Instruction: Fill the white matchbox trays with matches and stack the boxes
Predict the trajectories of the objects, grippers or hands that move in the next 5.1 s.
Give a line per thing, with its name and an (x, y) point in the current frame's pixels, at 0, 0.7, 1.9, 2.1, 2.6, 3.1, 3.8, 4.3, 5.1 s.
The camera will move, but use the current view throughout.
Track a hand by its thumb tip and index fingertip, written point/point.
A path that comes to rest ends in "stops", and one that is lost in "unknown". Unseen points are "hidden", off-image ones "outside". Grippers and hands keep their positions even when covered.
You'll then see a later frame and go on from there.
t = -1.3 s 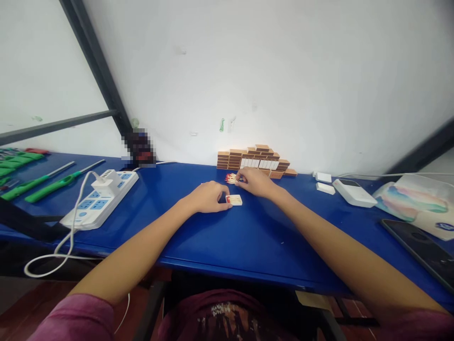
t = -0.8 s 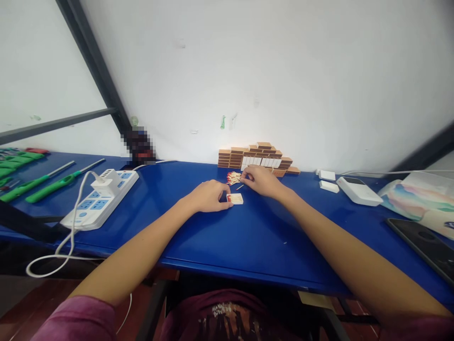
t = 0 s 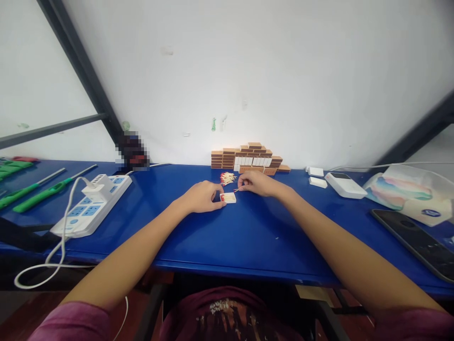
right hand: (240, 188)/(241, 190) (232, 195)/(234, 198) (233, 181)/(233, 181) (238, 181)/(237, 181) (233, 183)/(232, 183) (233, 185)/(234, 185) (233, 187)/(238, 189) (235, 187)/(240, 191) (230, 196)/(231, 198)

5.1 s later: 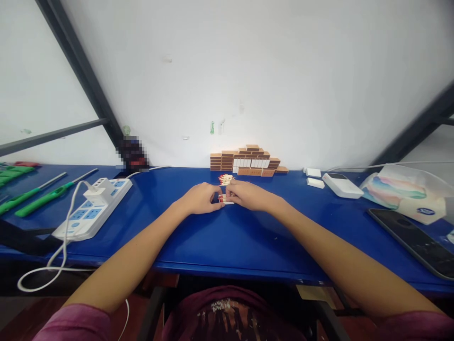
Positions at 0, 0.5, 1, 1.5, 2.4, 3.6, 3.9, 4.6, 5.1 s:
right hand: (229, 198)/(230, 200) (222, 199)/(226, 200) (227, 194)/(230, 197) (233, 195)/(235, 197) (231, 194)/(235, 198) (232, 197)/(235, 199) (231, 196)/(235, 198) (234, 192)/(235, 194) (231, 189)/(234, 192)

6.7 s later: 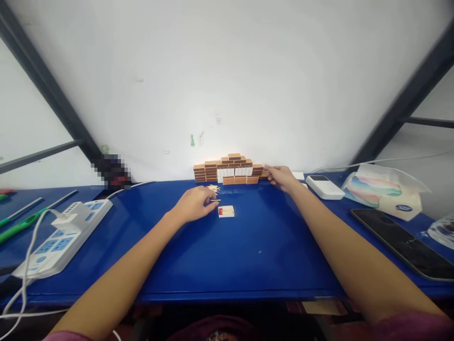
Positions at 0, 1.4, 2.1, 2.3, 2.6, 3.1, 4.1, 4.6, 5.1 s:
white tray filled with matches: (226, 211) (228, 214) (229, 197) (228, 200) (228, 196) (225, 192) (226, 193) (226, 188) (225, 186)
orange matchbox sleeve: (267, 170) (201, 201) (205, 198) (209, 200) (209, 198) (207, 194) (208, 198) (209, 194) (213, 192)
orange matchbox sleeve: (266, 175) (212, 208) stops
left hand: (217, 203)/(214, 202) (204, 207)/(199, 202) (206, 206)/(206, 196) (208, 207)/(211, 195) (209, 205)/(212, 193) (209, 201)/(210, 191) (209, 203)/(211, 194) (210, 202)/(211, 192) (213, 198)/(214, 192)
right hand: (263, 166)/(266, 171) (213, 202)/(221, 205) (226, 206)/(227, 195) (224, 209)/(222, 197) (226, 205)/(223, 193) (221, 198)/(219, 191) (219, 197)/(219, 194) (217, 191)/(221, 188) (221, 183)/(220, 186)

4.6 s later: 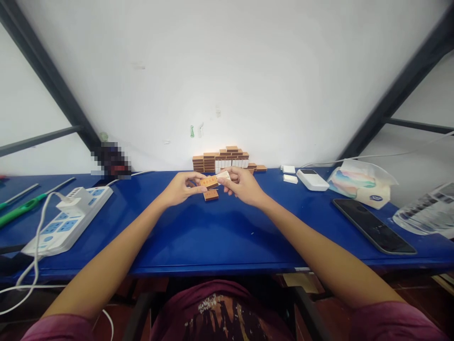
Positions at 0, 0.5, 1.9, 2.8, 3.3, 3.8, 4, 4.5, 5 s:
white tray filled with matches: hidden hidden (184, 192) (184, 192) (184, 192) (194, 194) (203, 193) (205, 189) (204, 187)
orange matchbox sleeve: (209, 182) (212, 180) (211, 183) (197, 153) stops
orange matchbox sleeve: (211, 195) (211, 195) (211, 195) (211, 195) (211, 195) (212, 193) (215, 193) (218, 187) (217, 182)
left hand: (209, 189)/(209, 181) (212, 186)/(213, 181) (219, 189)/(215, 177) (195, 157)/(194, 154) (196, 165)/(191, 158) (192, 199)/(190, 194) (200, 199)/(199, 193) (203, 193)/(201, 186) (203, 189)/(201, 183)
right hand: (216, 179)/(219, 177) (220, 172)/(218, 176) (214, 179)/(213, 179) (216, 193)/(217, 195) (217, 199)/(216, 193) (214, 199)/(215, 194) (217, 198)/(218, 192) (217, 194)/(218, 186) (216, 188)/(218, 181)

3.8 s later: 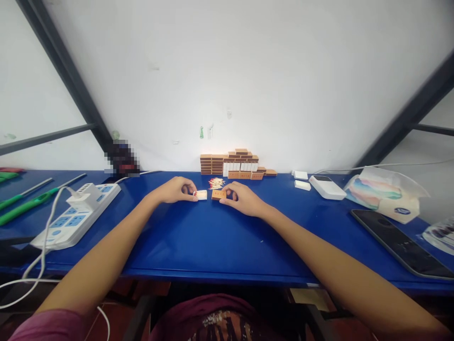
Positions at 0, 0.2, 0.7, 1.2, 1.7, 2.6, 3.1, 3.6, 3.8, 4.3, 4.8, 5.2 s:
white tray filled with matches: (200, 195) (210, 195) (212, 190) (212, 189) (218, 189) (222, 190) (216, 189) hidden hidden hidden hidden hidden
orange matchbox sleeve: (219, 195) (223, 195) (226, 190) (225, 184) (228, 183) (236, 187) (225, 189) (224, 187) (220, 186) (212, 162) (216, 152) (217, 151)
left hand: (198, 200)/(196, 195) (207, 200)/(206, 194) (210, 194)/(208, 187) (211, 190)/(208, 184) (216, 193)/(211, 186) (222, 196)/(214, 188) (223, 195)/(218, 186) (220, 193)/(227, 181) (219, 192)/(221, 178) (212, 166)/(209, 161) (214, 155)/(211, 151) (211, 181)/(214, 183)
right hand: (221, 201)/(222, 196) (224, 201)/(225, 195) (225, 196)/(226, 188) (224, 190)/(226, 183) (228, 176)/(226, 183) (227, 180)/(229, 185) (217, 188)/(218, 185) (216, 191)/(218, 180) (218, 196)/(216, 180) (230, 188)/(225, 182) (238, 180)/(233, 183) (290, 168)/(288, 169)

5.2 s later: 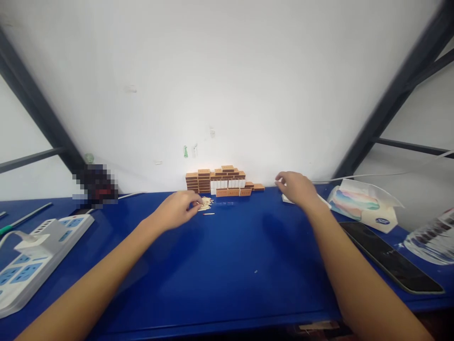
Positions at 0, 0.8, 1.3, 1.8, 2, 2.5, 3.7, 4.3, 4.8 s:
empty white matchbox tray: (286, 188) (284, 187) (254, 196) (216, 233) (216, 233) (217, 234) (213, 234) stops
empty white matchbox tray: (287, 199) (287, 199) (287, 199) (287, 199) (290, 200) (262, 205) (230, 230) stops
empty white matchbox tray: (281, 187) (281, 187) (281, 187) (281, 187) (281, 187) (281, 187) hidden (279, 212) (243, 205)
left hand: (199, 206)/(202, 206) (195, 223)/(198, 222) (197, 224)/(198, 223) (211, 246)/(209, 217) (214, 245)/(218, 220) (215, 246)/(216, 233) (208, 240)/(209, 228) (210, 244)/(212, 229) (210, 241)/(212, 226)
right hand: (278, 185)/(276, 185) (279, 188)/(290, 183) (251, 193)/(256, 196) (231, 215)/(239, 213) (286, 197)/(290, 195) (265, 211)/(267, 211) (277, 186)/(285, 182) (266, 211)/(281, 211) (242, 213)/(253, 208)

